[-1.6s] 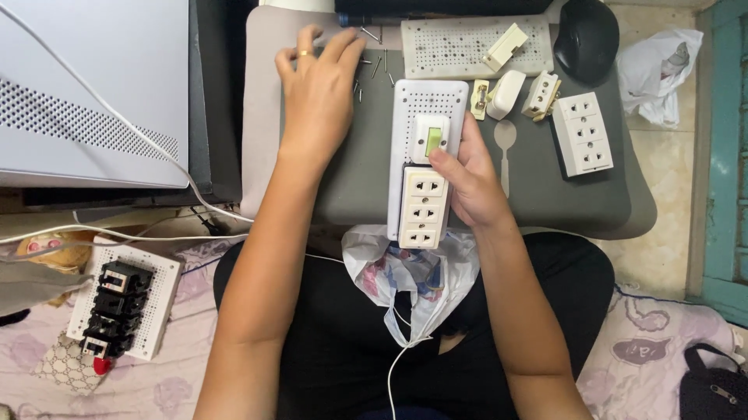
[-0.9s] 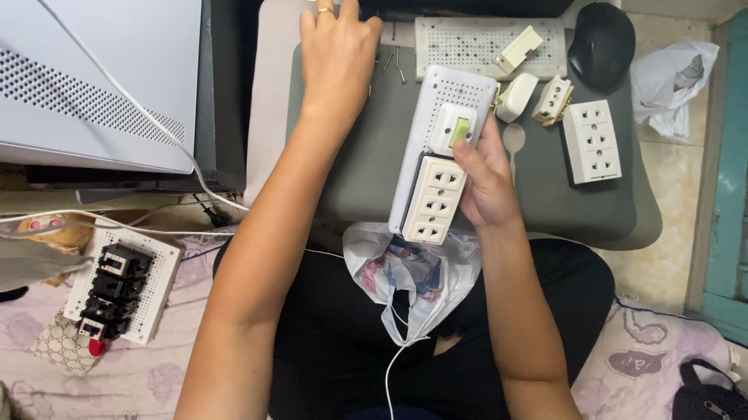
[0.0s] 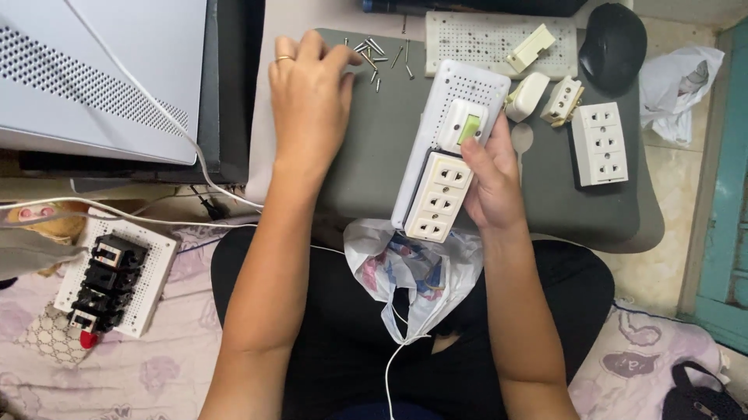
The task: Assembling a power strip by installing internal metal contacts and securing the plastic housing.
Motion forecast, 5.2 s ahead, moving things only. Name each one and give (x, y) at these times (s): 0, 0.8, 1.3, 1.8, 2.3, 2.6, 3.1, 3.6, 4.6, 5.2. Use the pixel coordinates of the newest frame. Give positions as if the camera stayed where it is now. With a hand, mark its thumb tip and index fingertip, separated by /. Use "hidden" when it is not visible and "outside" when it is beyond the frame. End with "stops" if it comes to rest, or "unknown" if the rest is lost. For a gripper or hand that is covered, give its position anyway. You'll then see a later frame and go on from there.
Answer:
white power strip board with green switch and sockets: (451, 152) (449, 153) (454, 156) (463, 156) (461, 157) (460, 156) (460, 159) (441, 168) stops
black-handled screwdriver: hidden (324, 93) (324, 93) (324, 93) (324, 93) (324, 93) (324, 93) (323, 54) (449, 130) (424, 135)
small metal screw: (409, 71) hidden hidden (456, 145) (452, 146) (451, 147) hidden hidden hidden hidden
left hand: (349, 76)/(355, 64) (398, 85)/(388, 98) (401, 88)/(397, 90) (444, 147)/(448, 148) (451, 143)/(438, 146) (446, 147)/(441, 148) (427, 123)/(414, 120) (326, 68)/(305, 2) (453, 148)/(456, 141) (415, 136)/(424, 139)
right hand: (464, 138)/(476, 92) (461, 142)/(474, 95) (458, 155)/(487, 95) (468, 158)/(497, 98) (462, 161)/(496, 103) (463, 161)/(495, 104) (464, 156)/(485, 103) (448, 152)/(452, 112) (448, 148)/(457, 106) (445, 152)/(448, 113)

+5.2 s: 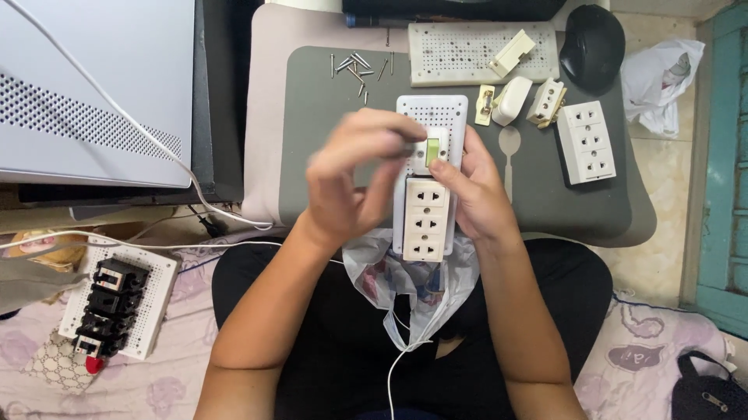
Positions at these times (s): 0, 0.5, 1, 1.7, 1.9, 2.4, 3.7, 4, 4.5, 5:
black-handled screwdriver: (403, 149) (410, 153) (411, 150) (406, 154) (413, 156) (415, 153) (318, 69) (321, 71) (322, 86) (402, 155)
left hand: (400, 148)/(408, 150) (410, 162)/(414, 144) (415, 159)/(408, 142) (405, 168)/(405, 146) (412, 166)/(404, 146) (416, 162)/(407, 144) (318, 76)/(320, 35) (328, 81)/(313, 72) (326, 91)/(321, 91) (419, 167)/(429, 125)
right hand: (433, 159)/(434, 121) (432, 156)/(440, 112) (427, 161)/(437, 112) (423, 166)/(432, 114) (420, 167)/(430, 116) (422, 160)/(430, 116) (428, 159)/(427, 125) (428, 158)/(428, 124) (434, 164)/(442, 115) (439, 160)/(452, 110)

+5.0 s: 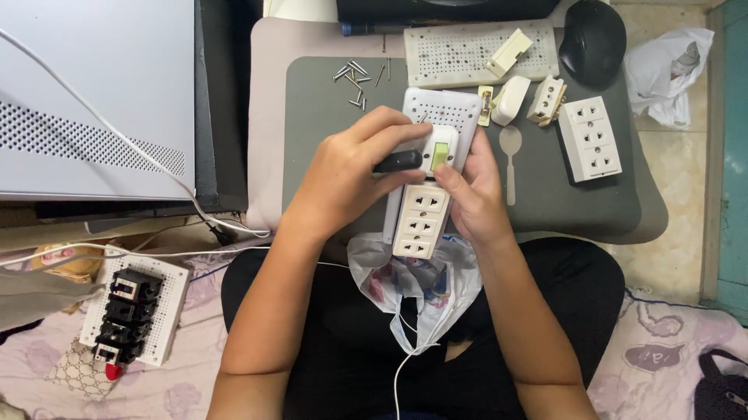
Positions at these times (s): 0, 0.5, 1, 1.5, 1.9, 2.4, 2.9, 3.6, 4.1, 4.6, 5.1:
black-handled screwdriver: (396, 162) (395, 157) (393, 157) (391, 159) (390, 160) (388, 159) (370, 151) (390, 168) (369, 157) (384, 161) (404, 169)
left hand: (418, 171)/(425, 130) (416, 172)/(424, 129) (414, 174)/(422, 130) (411, 177)/(417, 137) (409, 181)/(417, 142) (408, 175)/(413, 140) (386, 149)/(403, 135) (416, 170)/(411, 167) (401, 161)/(400, 123) (408, 167)/(370, 145) (417, 169)/(438, 166)
right hand: (438, 164)/(450, 113) (435, 164)/(449, 110) (432, 165)/(444, 113) (428, 170)/(444, 117) (427, 176)/(444, 114) (434, 167)/(439, 118) (434, 164)/(440, 118) (434, 162)/(443, 116) (435, 156)/(441, 117) (437, 152)/(439, 120) (437, 150)/(435, 129)

